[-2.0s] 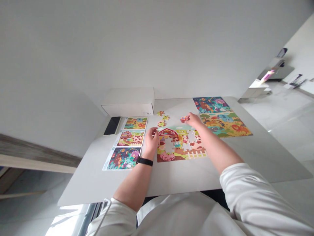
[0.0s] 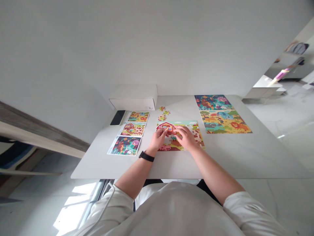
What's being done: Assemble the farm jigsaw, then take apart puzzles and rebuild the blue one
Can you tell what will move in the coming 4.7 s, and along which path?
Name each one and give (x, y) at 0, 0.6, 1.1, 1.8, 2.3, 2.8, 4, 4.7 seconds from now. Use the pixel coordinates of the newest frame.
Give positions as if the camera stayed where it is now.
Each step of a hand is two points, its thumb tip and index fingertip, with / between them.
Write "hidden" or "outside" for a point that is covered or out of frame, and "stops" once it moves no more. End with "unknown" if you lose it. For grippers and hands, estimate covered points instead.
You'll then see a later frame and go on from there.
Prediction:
red barn jigsaw piece: (170, 130) (170, 131) (172, 124) (164, 132) (165, 132) stops
left hand: (168, 129)/(168, 135) (167, 129)/(166, 136) (152, 123)/(151, 127) (159, 132)/(161, 130) (161, 134)/(162, 130) (162, 134)/(164, 130) (164, 133)/(165, 131) (160, 119)/(158, 117)
right hand: (176, 134)/(172, 131) (175, 135)/(172, 133) (174, 128)/(172, 126) (170, 136)/(167, 134) (170, 136)/(166, 135) (171, 136)/(168, 136) (191, 128)/(190, 126) (191, 128)/(189, 126)

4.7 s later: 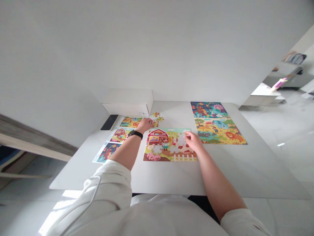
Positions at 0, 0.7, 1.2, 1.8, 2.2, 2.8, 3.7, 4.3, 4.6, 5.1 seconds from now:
yellow-green jigsaw piece with red marks: (155, 124) (164, 130) (172, 138) (179, 135) (172, 138) (171, 137) (171, 140) (173, 146) stops
left hand: (154, 126)/(152, 123) (161, 130)/(158, 132) (168, 137)/(166, 135) (167, 137)/(165, 136) (171, 141)/(168, 137) (169, 140)/(165, 135) (168, 141)/(168, 137) (169, 146)/(171, 143) stops
right hand: (185, 137)/(183, 134) (182, 134)/(181, 133) (176, 139)/(178, 140) (180, 136)/(183, 136) (173, 141)/(175, 140) (177, 137)/(178, 140) (177, 145)/(172, 141) (179, 151)/(176, 147) stops

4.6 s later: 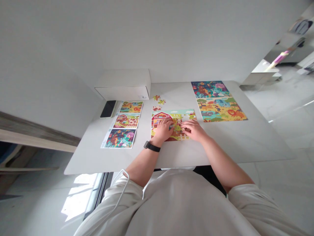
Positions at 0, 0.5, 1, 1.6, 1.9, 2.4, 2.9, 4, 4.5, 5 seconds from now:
cow-patterned jigsaw piece: (156, 108) (156, 108) (156, 108) (156, 108) (156, 108) (156, 108) (156, 108) (171, 107) (182, 111) (178, 118)
left hand: (173, 128)/(175, 125) (173, 128)/(175, 124) (174, 128)/(175, 124) (176, 130)/(176, 123) (176, 131)/(176, 123) (176, 131)/(176, 122) (152, 109)/(151, 107) (169, 111)/(168, 114) (173, 116)/(170, 117) (176, 117)/(172, 120)
right hand: (182, 131)/(180, 129) (182, 132)/(180, 130) (183, 130)/(180, 131) (185, 127)/(182, 129) (186, 128)/(184, 128) (187, 126)/(185, 127) (195, 116)/(191, 123) (187, 115)/(186, 114) (184, 113)/(184, 115) (182, 115)/(179, 114)

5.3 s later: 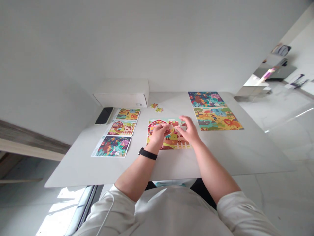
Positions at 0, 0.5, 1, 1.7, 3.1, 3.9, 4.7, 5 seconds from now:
cow-patterned jigsaw piece: (174, 125) (187, 114) (186, 124) (181, 132) stops
left hand: (170, 123)/(167, 128) (170, 122)/(168, 125) (173, 134)/(174, 127) (176, 139)/(179, 133) (179, 139)/(182, 133) (179, 142)/(183, 135) (161, 111)/(158, 107) (162, 111)/(161, 106)
right hand: (177, 126)/(178, 119) (189, 119)/(188, 111) (187, 127)/(185, 123) (185, 132)/(182, 131) (189, 129)/(185, 130) (186, 131)/(186, 134) (188, 122)/(185, 123) (189, 121)/(186, 122)

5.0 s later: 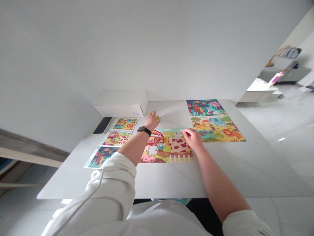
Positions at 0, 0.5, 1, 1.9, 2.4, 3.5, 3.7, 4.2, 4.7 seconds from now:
lime-green jigsaw piece: (158, 119) (173, 130) (176, 133) (174, 134) stops
left hand: (158, 121)/(157, 116) (169, 135)/(172, 125) (173, 135)/(171, 134) (172, 135)/(171, 138) (172, 142)/(173, 136) (174, 143)/(175, 139) (176, 145)/(177, 139) (177, 148)/(180, 139) (152, 120)/(153, 116)
right hand: (184, 132)/(181, 133) (180, 133)/(178, 134) (179, 133)/(182, 139) (178, 137)/(175, 134) (182, 137)/(178, 136) (182, 137)/(177, 137) (181, 138)/(177, 138) (180, 142)/(176, 139) (180, 134)/(177, 135)

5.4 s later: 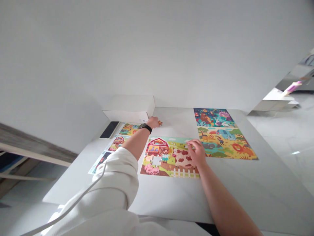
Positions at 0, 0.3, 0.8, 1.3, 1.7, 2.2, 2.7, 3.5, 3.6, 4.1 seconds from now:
orange and yellow jigsaw piece: (160, 123) (157, 126) (156, 148) (163, 156) (171, 151) (162, 157) (160, 156) (155, 161) stops
left hand: (159, 127)/(158, 123) (155, 126)/(155, 125) (155, 148)/(156, 147) (156, 152)/(157, 149) (154, 152)/(157, 152) (156, 155)/(157, 156) (154, 153)/(154, 157) (146, 153)/(146, 151) (147, 155)/(147, 151) (153, 158)/(153, 153)
right hand: (190, 144)/(186, 144) (189, 144)/(186, 145) (182, 148)/(180, 144) (168, 156)/(170, 157) (173, 155)/(173, 155) (167, 159)/(168, 160) (168, 161)/(167, 155) (165, 162)/(161, 159) (164, 163)/(160, 161) (163, 163)/(159, 161)

